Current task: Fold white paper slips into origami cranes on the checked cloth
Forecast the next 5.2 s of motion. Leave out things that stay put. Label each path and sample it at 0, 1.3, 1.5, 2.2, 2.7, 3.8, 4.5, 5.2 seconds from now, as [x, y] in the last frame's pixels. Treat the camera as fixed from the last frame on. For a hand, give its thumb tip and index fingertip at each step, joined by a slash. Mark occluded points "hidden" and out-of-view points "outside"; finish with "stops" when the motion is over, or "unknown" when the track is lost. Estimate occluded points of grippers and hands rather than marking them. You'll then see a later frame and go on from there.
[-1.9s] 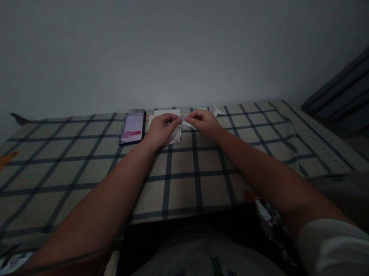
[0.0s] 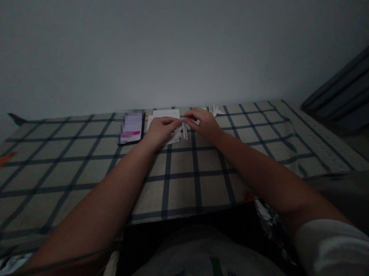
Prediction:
left hand: [184, 121]/[181, 124] [180, 119]/[180, 120] [180, 119]/[178, 121] [181, 122]/[181, 118] [180, 123]/[181, 117] [187, 127]/[182, 122] [185, 123]/[180, 124] [184, 127]/[181, 117]

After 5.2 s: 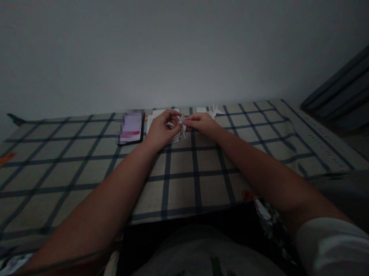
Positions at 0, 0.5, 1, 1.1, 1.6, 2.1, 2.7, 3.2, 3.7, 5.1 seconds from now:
white paper crane: [182, 123] [184, 122] [180, 121] [180, 121] [183, 126] [183, 129] [180, 130] [176, 132] [178, 131] [181, 127]
left hand: [183, 127]/[181, 117] [183, 122]/[178, 113] [187, 126]/[180, 119] [187, 126]/[179, 122] [186, 123]/[181, 123] [187, 126]/[184, 127] stops
right hand: [181, 123]/[184, 125] [183, 119]/[185, 120] [182, 123]/[182, 121] [182, 123]/[183, 120] [184, 122]/[185, 120] [183, 120]/[185, 122] [182, 119]/[180, 117] [183, 123]/[181, 121] [184, 124]/[183, 124] [184, 124]/[184, 124]

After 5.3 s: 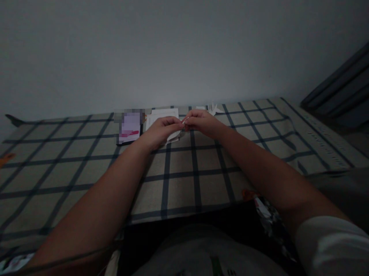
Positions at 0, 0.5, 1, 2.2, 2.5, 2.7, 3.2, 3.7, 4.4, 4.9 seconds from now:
white paper crane: [182, 124] [182, 121] [184, 121] [179, 121] [181, 121] [182, 120] [180, 116] [185, 118] [178, 119] [178, 122]
left hand: [186, 126]/[182, 128] [183, 124]/[180, 125] [185, 120]/[183, 121] [179, 114]/[177, 119] [181, 115]/[179, 120] [181, 116]/[180, 120] [174, 121]/[181, 114] [184, 120]/[183, 115] [175, 115]/[175, 114] [174, 118]/[174, 116]
right hand: [183, 122]/[185, 123] [184, 119]/[182, 117] [185, 119]/[184, 118] [181, 118]/[180, 119] [183, 117]/[183, 119] [184, 117]/[183, 118] [189, 107]/[189, 109] [188, 108]/[188, 109] [182, 125]/[179, 115] [181, 125]/[180, 119]

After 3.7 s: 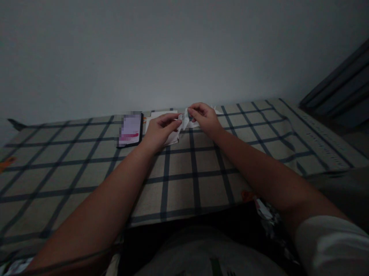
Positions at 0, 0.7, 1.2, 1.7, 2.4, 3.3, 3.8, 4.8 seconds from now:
white paper crane: [184, 120] [178, 121] [177, 124] [180, 123] [180, 121] [181, 126] [182, 123] [181, 122]
left hand: [183, 122]/[182, 117] [174, 117]/[175, 117] [174, 120]/[174, 119] [175, 121]/[177, 119] [175, 120]/[175, 116] [181, 126]/[179, 123] [183, 123]/[178, 124] [179, 121]/[176, 122]
right hand: [187, 110]/[187, 111] [181, 127]/[178, 118] [180, 127]/[179, 121] [184, 120]/[181, 121] [187, 120]/[180, 115] [181, 125]/[184, 125] [183, 123]/[183, 124] [180, 120]/[181, 123]

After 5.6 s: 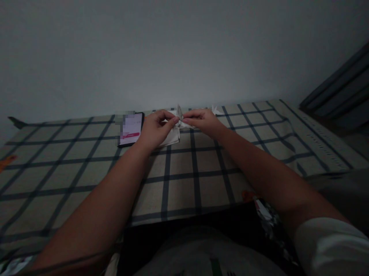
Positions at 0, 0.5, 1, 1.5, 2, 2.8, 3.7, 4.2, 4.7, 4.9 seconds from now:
white paper crane: [180, 119] [183, 123] [182, 125] [181, 122] [179, 118] [181, 126] stops
left hand: [181, 120]/[175, 122] [183, 122]/[178, 124] [178, 123]/[179, 119] [180, 120]/[176, 113] [179, 120]/[175, 111] [181, 125]/[179, 119] [184, 122]/[179, 122] [180, 128]/[177, 120] [183, 126]/[182, 127] [182, 126]/[180, 129]
right hand: [182, 122]/[182, 121] [184, 124]/[184, 123] [187, 122]/[182, 124] [187, 122]/[182, 123] [182, 117]/[183, 112] [184, 124]/[179, 118] [182, 122]/[185, 121] stops

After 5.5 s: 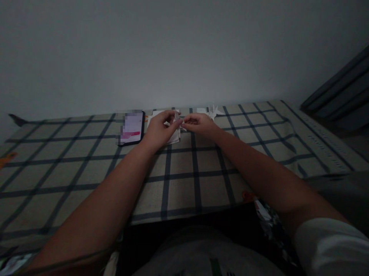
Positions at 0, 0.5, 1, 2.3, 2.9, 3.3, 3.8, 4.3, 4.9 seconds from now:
left hand: [183, 122]/[180, 115] [182, 127]/[178, 106] [180, 124]/[174, 102] [181, 120]/[176, 120] [182, 121]/[178, 123] [185, 123]/[178, 126] [183, 118]/[177, 123] stops
right hand: [181, 127]/[183, 124] [187, 121]/[184, 119] [183, 123]/[184, 120] [187, 122]/[183, 116] [184, 122]/[187, 121] [184, 121]/[188, 124] [184, 118]/[184, 118] stops

